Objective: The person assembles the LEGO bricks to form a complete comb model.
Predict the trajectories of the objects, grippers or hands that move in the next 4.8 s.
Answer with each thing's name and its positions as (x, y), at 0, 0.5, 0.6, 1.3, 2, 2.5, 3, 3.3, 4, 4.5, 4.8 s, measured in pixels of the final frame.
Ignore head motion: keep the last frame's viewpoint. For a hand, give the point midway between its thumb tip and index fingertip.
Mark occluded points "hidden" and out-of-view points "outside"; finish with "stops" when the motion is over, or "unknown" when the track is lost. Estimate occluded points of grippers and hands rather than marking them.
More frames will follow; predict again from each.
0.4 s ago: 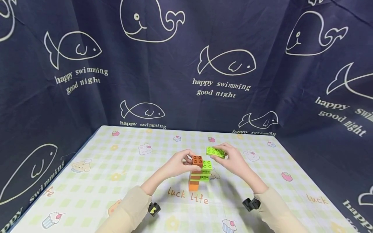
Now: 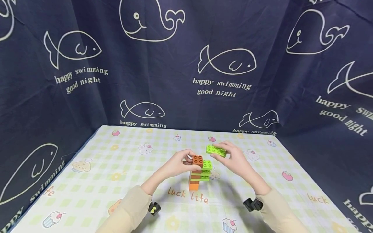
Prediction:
lime green flat LEGO plate: (216, 151) (214, 151) (213, 152) (206, 156) (204, 158) stops
right hand: (216, 151) (213, 151) (212, 151) (205, 156) (203, 159) (202, 160) (202, 161) (201, 161) (201, 162) (203, 160) (210, 160)

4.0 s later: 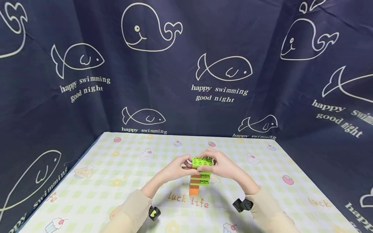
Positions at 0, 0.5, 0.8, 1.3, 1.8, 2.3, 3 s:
left hand: (200, 170) (201, 170) (200, 170) (200, 170) (200, 162) (199, 159) (195, 163)
right hand: (200, 165) (202, 163) (209, 163) (211, 163) (212, 157) (210, 157) (209, 159)

